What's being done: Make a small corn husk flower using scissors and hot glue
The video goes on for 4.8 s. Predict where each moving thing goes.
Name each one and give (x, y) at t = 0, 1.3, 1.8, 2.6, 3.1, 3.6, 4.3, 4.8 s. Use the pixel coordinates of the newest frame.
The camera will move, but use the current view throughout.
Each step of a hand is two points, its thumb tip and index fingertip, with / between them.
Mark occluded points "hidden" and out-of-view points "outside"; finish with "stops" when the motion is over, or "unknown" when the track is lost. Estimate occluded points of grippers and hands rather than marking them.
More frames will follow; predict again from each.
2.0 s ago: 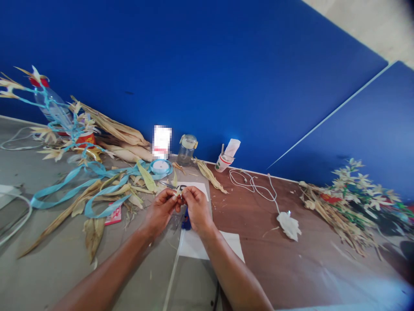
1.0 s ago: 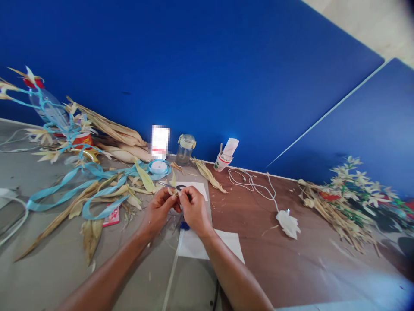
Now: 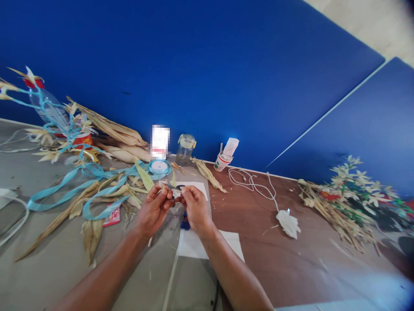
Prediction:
small corn husk flower: (169, 195) (156, 182) (148, 180) (158, 183) (158, 183) (160, 184) (161, 184) (176, 194)
black-handled scissors: (175, 187) (175, 187) (175, 187) (169, 191) (164, 192) stops
left hand: (169, 190)/(166, 189) (160, 183)/(162, 184) (148, 179)/(150, 181) (160, 185)/(162, 188) (159, 185)/(162, 189) (163, 187)/(165, 193) (165, 187)/(167, 191) (176, 195)/(180, 199)
right hand: (183, 190)/(183, 195) (185, 182)/(182, 180) (195, 169)/(191, 170) (185, 182)/(184, 185) (175, 192)/(168, 184) (182, 213)/(183, 213) (184, 190)/(184, 195) (183, 186)/(182, 193)

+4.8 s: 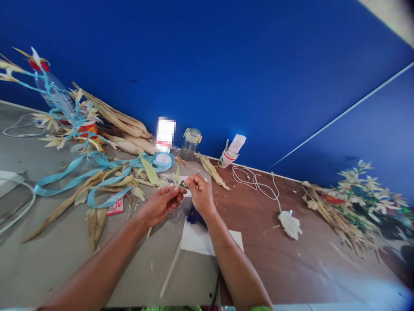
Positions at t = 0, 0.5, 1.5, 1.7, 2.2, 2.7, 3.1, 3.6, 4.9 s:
small corn husk flower: (180, 187) (179, 185) (177, 187) (173, 184) (177, 186) (175, 187) (177, 186) (168, 183) (179, 187)
left hand: (181, 189)/(184, 193) (182, 189)/(179, 193) (179, 191)/(179, 192) (178, 188)/(178, 190) (177, 190)/(177, 193) (175, 194)/(176, 196) (180, 192)/(179, 194) (175, 190)/(173, 195) (182, 188)/(180, 193)
right hand: (188, 180)/(186, 187) (184, 185)/(183, 188) (187, 185)/(188, 189) (190, 181)/(188, 185) (183, 187)/(180, 191) (183, 187)/(181, 193) (184, 186)/(183, 193) (193, 182)/(195, 187) (183, 188)/(184, 191)

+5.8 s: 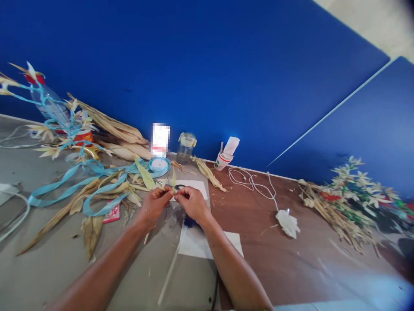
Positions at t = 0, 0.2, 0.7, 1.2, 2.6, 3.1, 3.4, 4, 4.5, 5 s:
small corn husk flower: (173, 195) (174, 194) (170, 190) (168, 190) stops
blue hot glue gun: (190, 221) (190, 221) (190, 221) (195, 217) (188, 210) (185, 211) (183, 211) (182, 212) stops
left hand: (176, 191)/(174, 194) (176, 192)/(174, 193) (171, 188)/(170, 190) (171, 188)/(169, 189) (169, 186)/(166, 193) (170, 187)/(166, 195) (170, 188)/(166, 195) (169, 187)/(164, 195) stops
right hand: (177, 197)/(176, 198) (176, 196)/(177, 200) (183, 201)/(183, 194) (198, 231)/(203, 218) (183, 220)/(184, 219) (179, 221)/(184, 220) (178, 221)/(184, 221) (177, 223)/(183, 222) stops

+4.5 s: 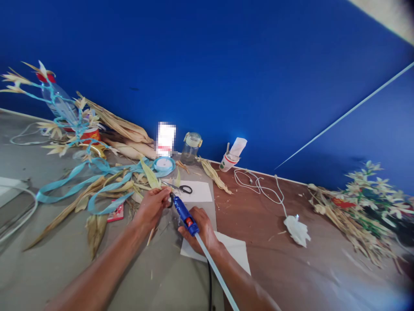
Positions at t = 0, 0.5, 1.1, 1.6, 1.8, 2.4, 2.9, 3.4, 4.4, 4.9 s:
right hand: (180, 226)/(186, 225) (180, 226)/(187, 226) (180, 227)/(188, 227) (180, 227)/(188, 226) (180, 227)/(188, 227) (184, 228)/(192, 229) (182, 226)/(190, 227) (181, 227)/(188, 226) (180, 228)/(188, 227) (191, 220)/(195, 217)

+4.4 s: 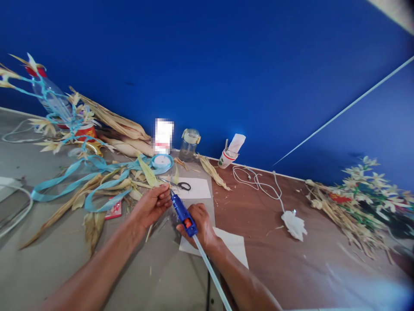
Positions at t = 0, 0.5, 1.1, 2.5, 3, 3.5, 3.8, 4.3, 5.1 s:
small corn husk flower: (168, 186) (165, 185) (166, 184) (176, 190) (177, 191) (179, 192) (181, 191) stops
blue hot glue gun: (184, 215) (190, 208) (202, 215) (197, 217) stops
left hand: (171, 185)/(163, 194) (168, 183)/(161, 189) (171, 184)/(169, 187) (180, 193)/(178, 198) (180, 192)/(179, 195) (181, 193)/(179, 195) stops
right hand: (179, 225)/(187, 223) (189, 217)/(193, 214) (207, 225)/(204, 213) (184, 190)/(183, 193) (194, 181)/(193, 184) (190, 182)/(191, 186) (189, 183)/(189, 187) stops

